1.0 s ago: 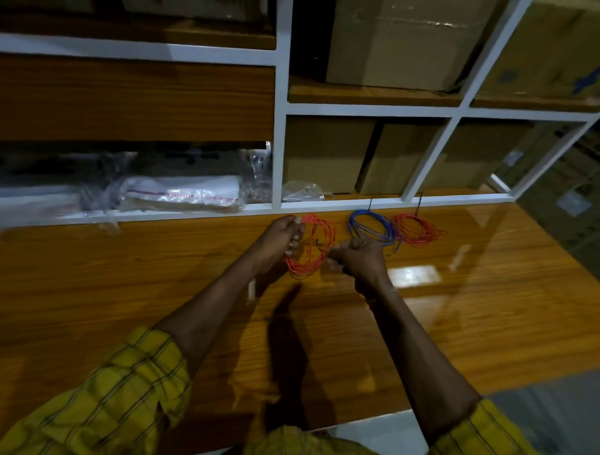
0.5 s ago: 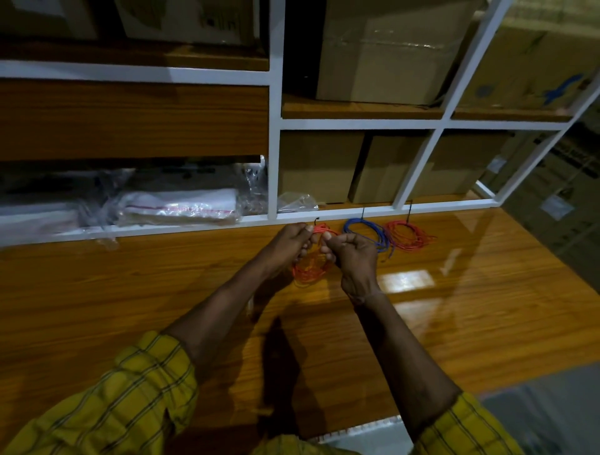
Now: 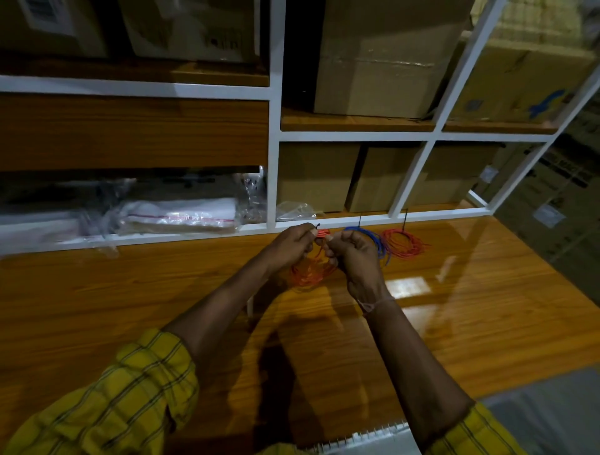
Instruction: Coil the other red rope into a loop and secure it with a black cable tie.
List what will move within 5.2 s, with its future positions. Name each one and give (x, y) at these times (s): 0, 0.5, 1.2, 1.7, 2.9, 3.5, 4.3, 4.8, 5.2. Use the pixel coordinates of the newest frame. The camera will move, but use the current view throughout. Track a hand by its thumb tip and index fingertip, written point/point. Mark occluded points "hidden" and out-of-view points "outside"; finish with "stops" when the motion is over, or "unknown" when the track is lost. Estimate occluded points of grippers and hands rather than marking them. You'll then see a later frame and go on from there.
red rope coil: (314, 259) (326, 261) stops
black cable tie: (318, 228) (328, 225) (333, 226) (336, 232) (336, 230) (338, 233) stops
left hand: (315, 229)/(319, 243) (324, 225)/(327, 238) (327, 226)/(331, 238) (331, 229)/(336, 239) (331, 228)/(335, 237) (332, 231)/(338, 239) stops
right hand: (328, 239)/(329, 240) (339, 235)/(335, 232) (336, 234)/(349, 226) (341, 240)/(356, 220) (342, 238)/(354, 218) (342, 241)/(354, 221) (343, 241)/(354, 222) (346, 238)/(356, 221) (346, 233)/(353, 225)

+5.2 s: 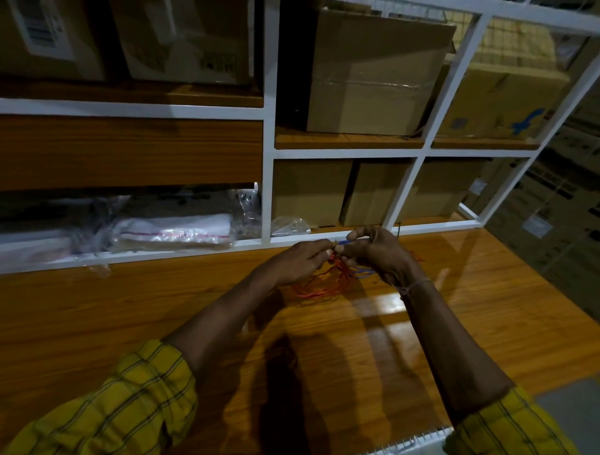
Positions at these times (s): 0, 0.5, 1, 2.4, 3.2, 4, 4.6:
red rope coil: (323, 277) (324, 279) (326, 280) (315, 270) (311, 274) (308, 269) (308, 264)
black cable tie: (335, 250) (335, 249) (336, 239) (296, 235) (296, 256) (291, 250) (294, 248)
left hand: (329, 249)/(336, 252) (329, 251)/(332, 262) (327, 237)/(330, 245) (298, 246)/(301, 253) (299, 277)/(298, 267) (296, 275)/(295, 272) (324, 293)/(319, 271)
right hand: (340, 249)/(347, 240) (340, 238)/(340, 247) (344, 224)/(341, 233) (334, 264)/(330, 264) (326, 285)/(325, 277) (323, 276)/(324, 271) (352, 298)/(356, 275)

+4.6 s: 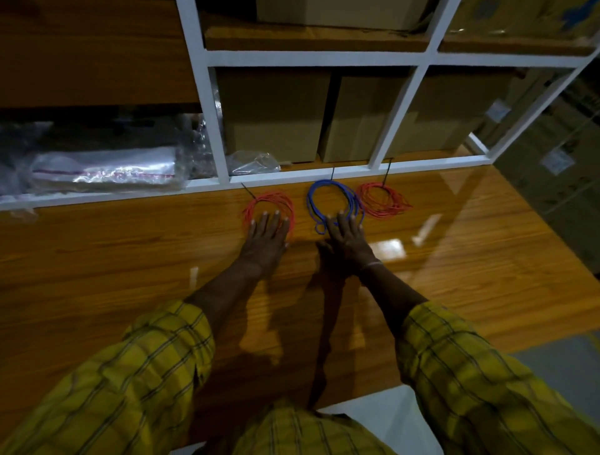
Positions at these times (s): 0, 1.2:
right hand: (322, 248)/(331, 221) (365, 236)/(377, 215)

